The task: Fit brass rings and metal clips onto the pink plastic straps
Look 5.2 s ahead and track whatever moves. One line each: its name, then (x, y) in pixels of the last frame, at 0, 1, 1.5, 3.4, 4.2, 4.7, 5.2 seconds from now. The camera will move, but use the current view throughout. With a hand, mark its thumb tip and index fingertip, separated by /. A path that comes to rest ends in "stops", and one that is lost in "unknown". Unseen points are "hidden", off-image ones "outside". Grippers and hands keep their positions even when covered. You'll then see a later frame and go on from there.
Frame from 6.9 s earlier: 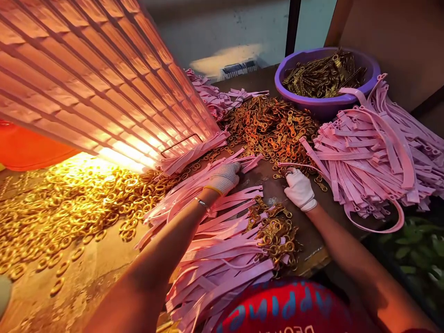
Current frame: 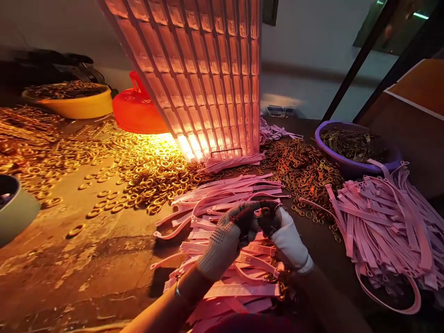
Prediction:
pink plastic strap: hidden hidden hidden hidden (238, 220) (235, 218) (224, 235)
metal snap clip: (264, 213) (268, 238) hidden (298, 245) (269, 244) (268, 244) (267, 254)
left hand: (256, 212)/(261, 207) (257, 246)/(255, 258) (241, 211)/(236, 219) unknown
right hand: (258, 217)/(257, 208) (273, 258)/(268, 252) unknown

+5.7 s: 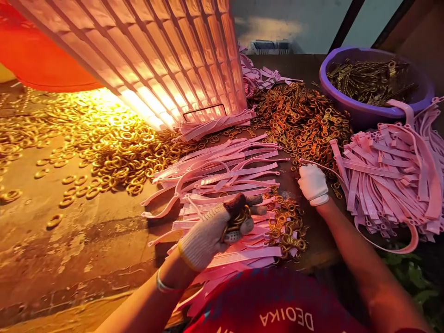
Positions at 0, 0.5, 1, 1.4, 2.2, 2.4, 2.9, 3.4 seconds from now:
handful of brass rings: (237, 220) (239, 226) (251, 247) hidden hidden hidden hidden hidden
pink plastic strap: hidden hidden hidden hidden (229, 167) (224, 176) (216, 204) (211, 208)
metal snap clip: hidden (292, 180) (275, 220) (273, 223) (291, 200) (282, 194) (268, 218) (266, 220)
left hand: (247, 197)/(260, 205) (257, 206)/(265, 201) (270, 227)/(272, 228) (265, 225)/(260, 241) (279, 170)/(276, 169) (273, 179)/(268, 188) (263, 226)/(253, 238) (257, 229)/(258, 240)
right hand: (304, 178)/(302, 175) (299, 189)/(287, 177) (276, 231)/(262, 217) (274, 236)/(277, 235) (298, 222)/(284, 204) (290, 218)/(279, 206) (277, 218)/(276, 229) (278, 230)/(273, 230)

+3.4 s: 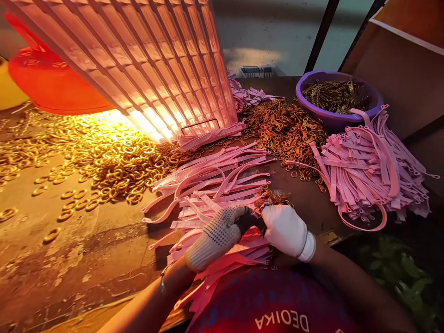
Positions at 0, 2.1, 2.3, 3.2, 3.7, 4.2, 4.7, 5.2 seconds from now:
handful of brass rings: hidden hidden (236, 232) (242, 232) (245, 207) (238, 210) (229, 213) hidden
pink plastic strap: hidden hidden hidden hidden hidden (225, 179) (214, 193) (209, 202)
metal snap clip: hidden (247, 208) (260, 202) (264, 208) (267, 192) (282, 187) (261, 189) (258, 210)
right hand: (270, 220)/(266, 221) (242, 224)/(234, 214) (251, 201)/(254, 192) (268, 218)/(268, 217) (270, 210)/(270, 207) (286, 197)/(279, 188) (266, 207)/(256, 197) (263, 208)/(261, 212)

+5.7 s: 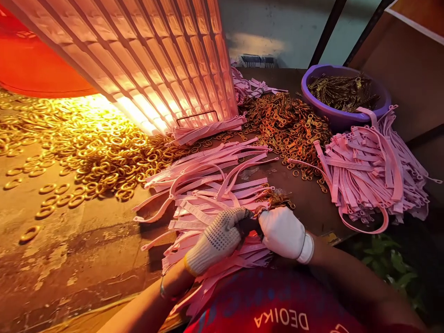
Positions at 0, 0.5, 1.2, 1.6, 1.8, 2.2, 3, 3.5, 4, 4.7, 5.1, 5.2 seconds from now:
handful of brass rings: hidden hidden (241, 197) (243, 211) (244, 219) (243, 223) (239, 241) (216, 212) hidden hidden hidden hidden
pink plastic strap: (210, 207) (232, 209) hidden hidden hidden hidden hidden hidden hidden hidden hidden hidden
metal snap clip: (258, 214) (280, 208) hidden hidden hidden hidden hidden hidden hidden hidden hidden hidden
metal snap clip: hidden hidden (294, 156) (260, 190) (259, 194) (262, 193) (264, 215) (272, 190) (276, 176) (260, 208) (260, 212) (260, 215)
left hand: (247, 226)/(250, 234) (196, 211)/(200, 207) (242, 182)/(250, 183) (248, 186)/(256, 185) (253, 193)/(259, 188) (253, 203)/(254, 206) (257, 215)/(248, 235) (219, 195)/(225, 197) (239, 198)/(245, 205) (250, 211)/(243, 232) (250, 220)/(246, 234) (249, 221)/(247, 236)
right hand: (264, 223)/(264, 225) (282, 217)/(278, 211) (298, 168)/(291, 163) (263, 200)/(253, 179) (251, 204)/(244, 186) (258, 201)/(258, 187) (266, 227)/(262, 229) (277, 190)/(275, 192) (272, 174)/(274, 177) (271, 221)/(263, 217) (270, 221)/(260, 215) (274, 223)/(265, 223)

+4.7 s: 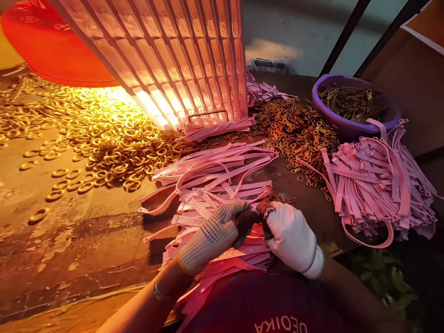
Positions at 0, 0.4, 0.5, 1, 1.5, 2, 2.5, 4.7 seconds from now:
handful of brass rings: hidden hidden hidden hidden (236, 214) (236, 222) (242, 242) hidden
pink plastic strap: (216, 199) (216, 201) (216, 203) (237, 220) (223, 210) hidden hidden hidden
metal snap clip: (264, 210) (264, 214) (263, 217) (277, 226) hidden hidden hidden hidden
metal snap clip: hidden hidden hidden hidden (299, 162) (294, 167) (270, 219) (262, 199)
left hand: (256, 213)/(247, 233) (254, 222)/(249, 236) (253, 223)/(250, 237) unknown
right hand: (274, 225)/(266, 220) (274, 225)/(263, 218) (277, 227)/(268, 226) (280, 229)/(278, 233) (301, 171)/(296, 170) (296, 173)/(286, 166) (266, 214)/(268, 217) (272, 218)/(259, 210)

